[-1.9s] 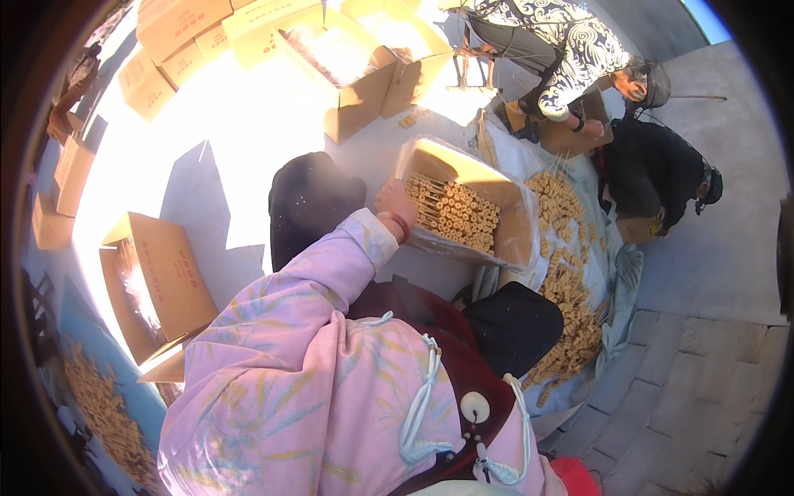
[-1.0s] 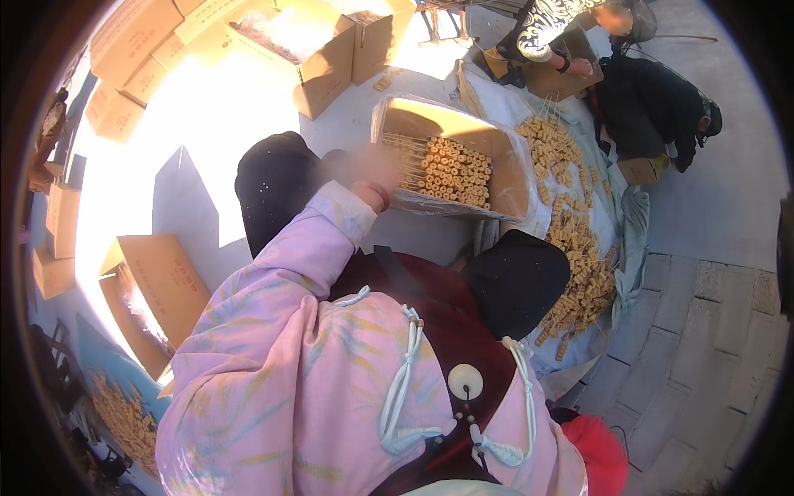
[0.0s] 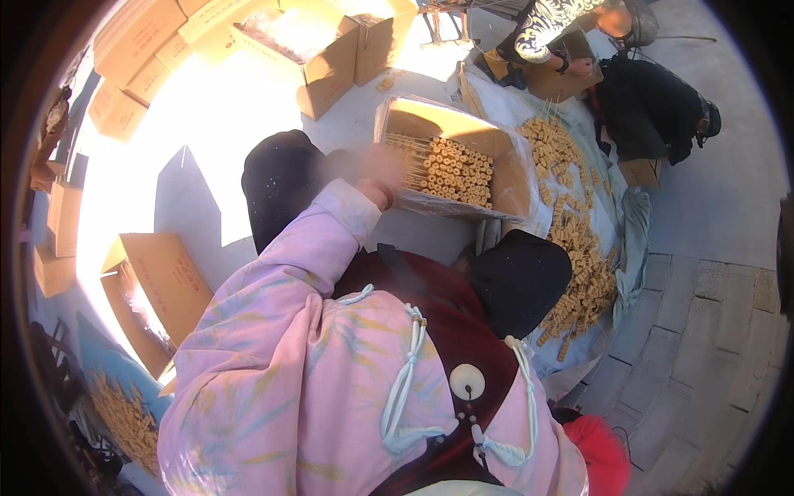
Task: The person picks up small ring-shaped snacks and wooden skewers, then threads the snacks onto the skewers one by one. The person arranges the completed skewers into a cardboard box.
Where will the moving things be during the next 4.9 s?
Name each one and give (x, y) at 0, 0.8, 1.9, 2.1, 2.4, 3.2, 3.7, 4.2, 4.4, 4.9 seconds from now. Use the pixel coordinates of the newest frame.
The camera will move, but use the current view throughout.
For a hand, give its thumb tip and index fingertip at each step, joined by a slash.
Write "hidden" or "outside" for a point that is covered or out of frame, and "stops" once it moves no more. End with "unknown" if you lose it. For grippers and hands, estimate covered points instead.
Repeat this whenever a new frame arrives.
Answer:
plastic-lined cardboard box of skewers: (454, 161) (436, 160) stops
bunch of ring snack skewers: hidden hidden hidden (528, 275) (553, 258) (539, 239) (542, 264) (620, 236) (589, 192) (511, 166)
left hand: (395, 168)/(382, 155) (430, 171)/(443, 154) (457, 192)/(458, 183) (457, 191)/(455, 182) (458, 190)/(454, 182) (457, 190)/(456, 182) (452, 193)/(457, 180) (546, 236)/(540, 207) (566, 196)/(562, 191) (488, 164)/(504, 155)
right hand: (515, 326)/(514, 325) (507, 290)/(516, 286) (537, 307)/(540, 304) (527, 302)/(527, 301) (550, 280)/(551, 278) (526, 262)/(520, 261) (527, 291)/(521, 290) (594, 274)/(587, 269) (563, 253)/(553, 248) (474, 238)/(468, 230)

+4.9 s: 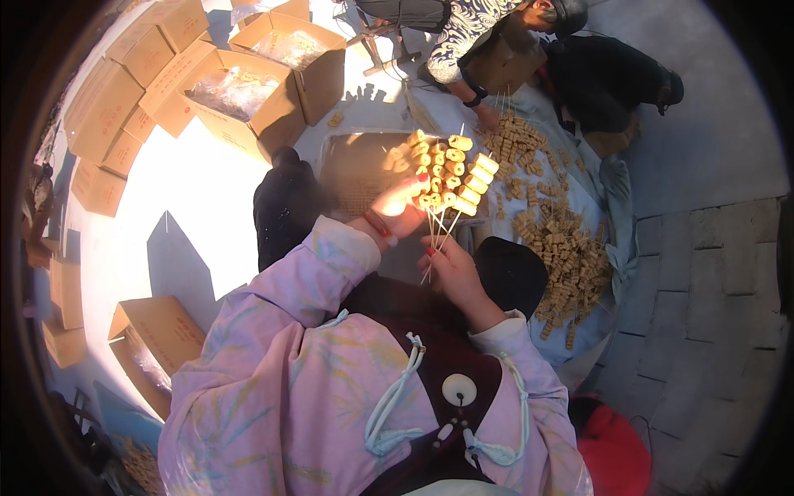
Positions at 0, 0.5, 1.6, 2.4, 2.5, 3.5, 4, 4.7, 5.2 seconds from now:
bunch of ring snack skewers: (449, 171) (450, 180) (432, 175) (429, 164) (431, 164) (436, 169) (439, 166) (435, 169) (414, 164)
left hand: (422, 176)/(440, 162) (440, 182)/(463, 180) (432, 172)/(448, 168) (429, 177)/(437, 161) (428, 177)/(437, 161) (435, 185)/(442, 166) (442, 194)/(445, 172) (444, 196)/(449, 172) (412, 161)/(425, 153)
right hand: (429, 250)/(424, 244) (447, 268)/(450, 244) (418, 209)/(457, 175) (433, 178)/(444, 154) (431, 179)/(446, 152) (456, 176)/(458, 165) (458, 175)/(463, 165) (446, 171)/(452, 150) (404, 181)/(439, 142)

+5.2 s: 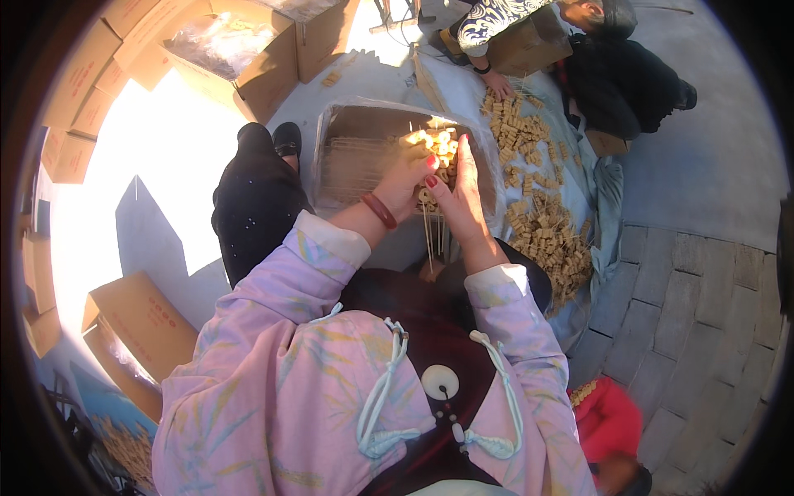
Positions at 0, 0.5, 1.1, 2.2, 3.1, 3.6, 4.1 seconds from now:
bunch of ring snack skewers: (434, 159) (399, 150) (358, 174) (338, 194) (354, 199) stops
left hand: (435, 158)/(445, 145) (393, 140)/(413, 125) (338, 146)/(329, 134) (323, 221)/(327, 224) (337, 185)/(343, 176) (336, 197)/(338, 176) (338, 189)/(338, 183)
right hand: (422, 179)/(464, 136) (397, 176)/(417, 114) (373, 196)/(355, 148) (352, 209)/(333, 172) (354, 198)/(342, 170) (363, 203)/(351, 170) (370, 195)/(362, 186)

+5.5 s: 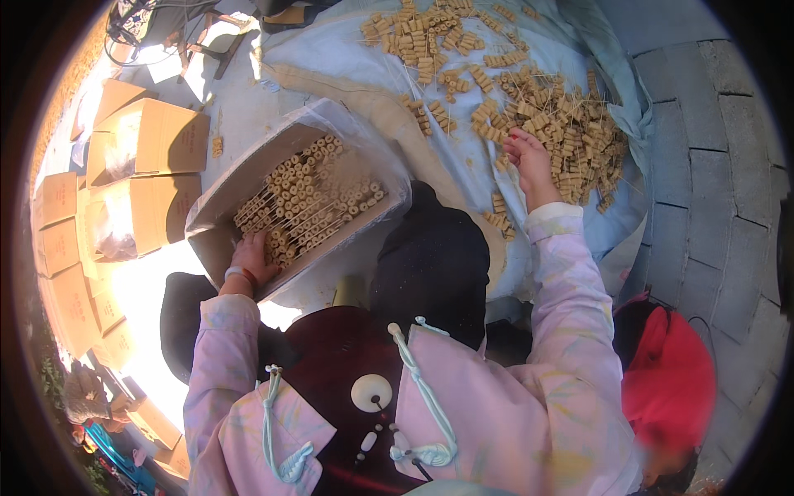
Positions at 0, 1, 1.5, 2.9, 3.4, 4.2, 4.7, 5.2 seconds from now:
bunch of ring snack skewers: (491, 122) (452, 97) (447, 99) (452, 109) (320, 85) (254, 232) (233, 247) (215, 288)
left hand: (277, 270)/(264, 232) (277, 280)/(260, 241) (278, 279)/(260, 242) (284, 269)/(265, 231) (308, 227)/(284, 141) (286, 261)/(263, 227) (198, 257)/(198, 247) (199, 298)/(198, 268)
right hand: (514, 137)/(511, 130) (457, 119)/(454, 124) (465, 111)/(461, 116) (465, 147)/(464, 151) (391, 167)/(386, 163) (275, 251)/(265, 221) (218, 238)/(214, 201) (225, 288)/(210, 250)

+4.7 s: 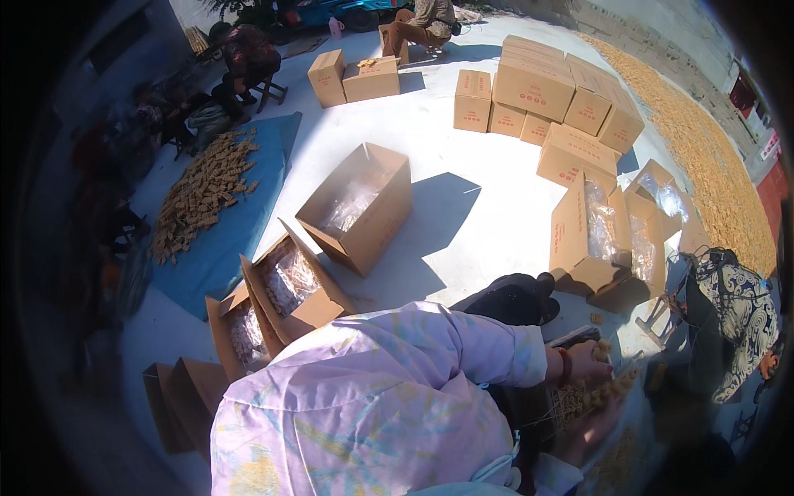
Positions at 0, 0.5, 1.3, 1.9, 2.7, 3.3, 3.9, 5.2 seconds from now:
bunch of ring snack skewers: (595, 391) (595, 384) (599, 417) (596, 413) (620, 400) (602, 362) (600, 373) (601, 405)
left hand: (606, 370)/(599, 355) (604, 381)/(610, 379) (612, 397)/(617, 410) (609, 390)/(610, 403) (628, 378)/(627, 398) (621, 346)/(616, 363) (621, 360)/(613, 375) (622, 383)/(614, 402)
right hand: (614, 396)/(620, 386) (597, 397)/(609, 386) (603, 429)/(611, 416) (590, 424)/(603, 417) (607, 412)/(629, 420) outside outside outside

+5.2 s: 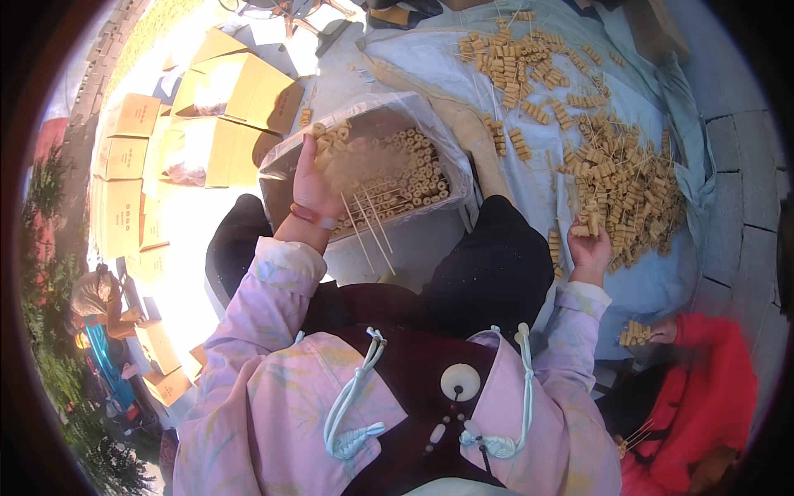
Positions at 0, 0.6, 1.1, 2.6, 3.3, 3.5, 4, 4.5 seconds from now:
bunch of ring snack skewers: (345, 155) (316, 180) (311, 187) (321, 174) (334, 172) (341, 171) (345, 174) (354, 181)
pair of ring snack skewers: (588, 221) (371, 197) (291, 189) (310, 173) (327, 162) (337, 158) (339, 158) (349, 130)
left hand: (304, 136)/(346, 128) (289, 144)/(330, 142) (290, 153)/(320, 144) (295, 146)/(328, 130) (303, 146)/(346, 129) (303, 147)/(346, 129) (304, 154)/(341, 138) (326, 149)/(369, 143)
right hand: (595, 222)/(588, 212) (431, 184)/(389, 162) (346, 199)/(319, 191) (324, 175)/(324, 124) (342, 146)/(347, 105) (355, 142)/(366, 103) (371, 143)/(372, 112) (384, 122)/(383, 86)

